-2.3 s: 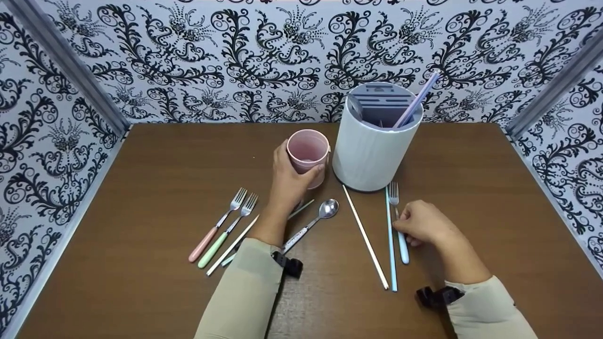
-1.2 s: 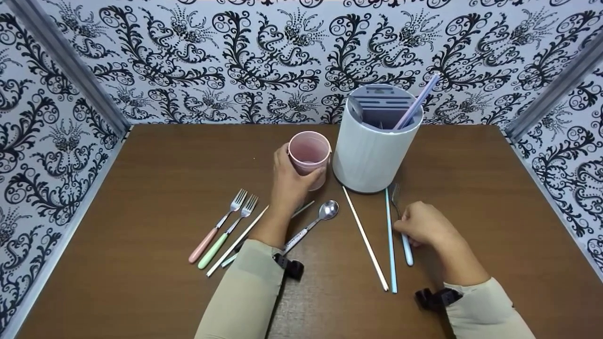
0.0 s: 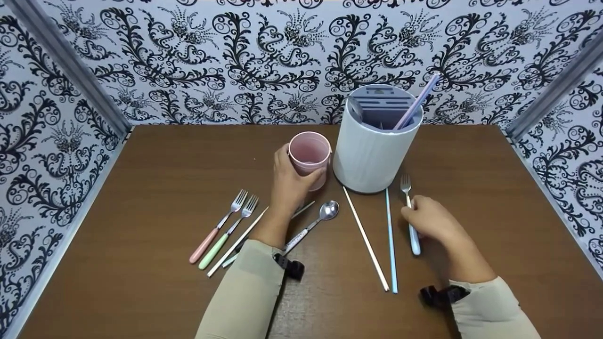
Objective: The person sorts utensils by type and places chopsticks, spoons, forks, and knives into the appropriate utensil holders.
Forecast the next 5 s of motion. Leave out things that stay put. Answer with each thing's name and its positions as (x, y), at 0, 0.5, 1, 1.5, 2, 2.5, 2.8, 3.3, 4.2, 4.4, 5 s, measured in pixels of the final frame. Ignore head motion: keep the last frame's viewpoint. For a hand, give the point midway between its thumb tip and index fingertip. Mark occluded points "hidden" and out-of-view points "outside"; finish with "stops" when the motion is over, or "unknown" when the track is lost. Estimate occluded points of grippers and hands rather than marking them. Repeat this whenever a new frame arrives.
fork with light blue handle: (411, 215) (412, 208) (420, 187) (398, 178) (365, 150) (349, 133) (340, 138) (329, 149) (317, 164) (314, 163) (308, 165)
right hand: (410, 215) (416, 206) (419, 191) (397, 179) (363, 160) (346, 141) (338, 141) (330, 151) (324, 161) (324, 161) (328, 167)

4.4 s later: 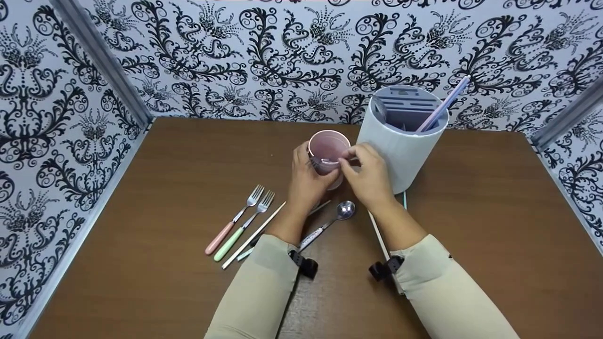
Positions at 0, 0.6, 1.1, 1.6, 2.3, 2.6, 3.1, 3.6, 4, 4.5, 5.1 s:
right hand: (343, 161) (348, 166) (362, 175) (379, 185) (395, 191) (400, 192) (404, 208) (408, 207) (411, 205) (413, 221) (408, 235)

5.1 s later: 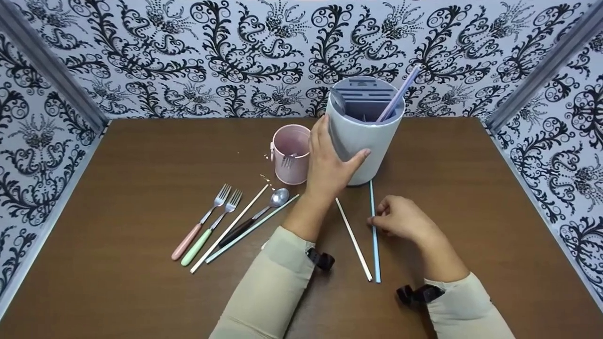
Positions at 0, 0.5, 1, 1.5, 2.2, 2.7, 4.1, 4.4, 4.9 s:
light blue chopstick: (374, 230) (374, 229) (379, 229) (386, 227) (401, 213) (402, 201) (430, 128) (441, 101) (467, 65)
right hand: (376, 222) (377, 224) (384, 225) (390, 223) (401, 207) (407, 193) (433, 128) (442, 101) (463, 67)

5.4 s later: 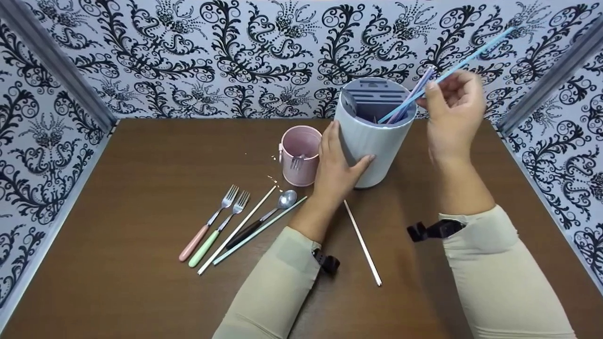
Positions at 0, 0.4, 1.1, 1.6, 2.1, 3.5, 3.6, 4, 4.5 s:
light blue chopstick: (443, 77) (417, 91) (399, 103) stops
right hand: (436, 83) (417, 94) (412, 100) (417, 104) (421, 119) (384, 173) (382, 177) (365, 197) (353, 216)

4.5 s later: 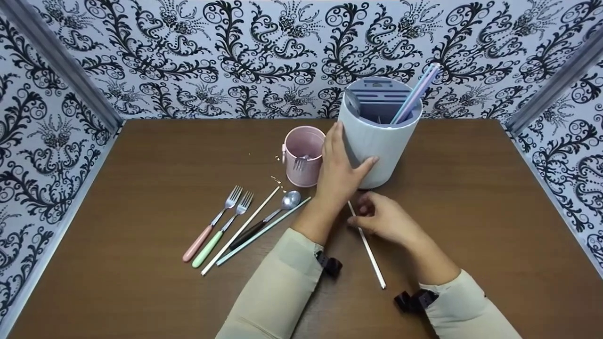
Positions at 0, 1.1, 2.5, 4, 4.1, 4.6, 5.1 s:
white chopstick: (362, 234) (367, 233) (393, 227) (468, 122) (484, 104) (504, 57) (442, 79)
right hand: (357, 217) (367, 231) (389, 224) (459, 127) (471, 110) (490, 62) (434, 86)

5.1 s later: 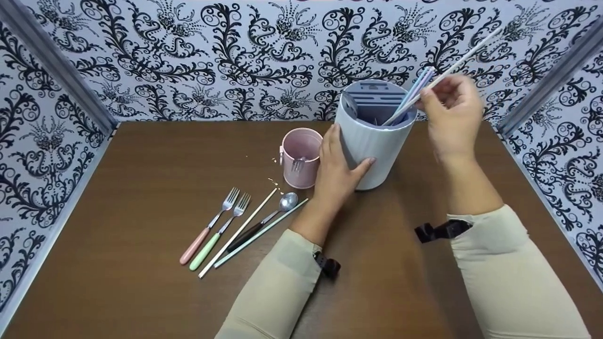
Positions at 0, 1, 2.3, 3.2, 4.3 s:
white chopstick: (436, 82) (405, 103) stops
right hand: (429, 88) (416, 104) (401, 159) (404, 164) (388, 157)

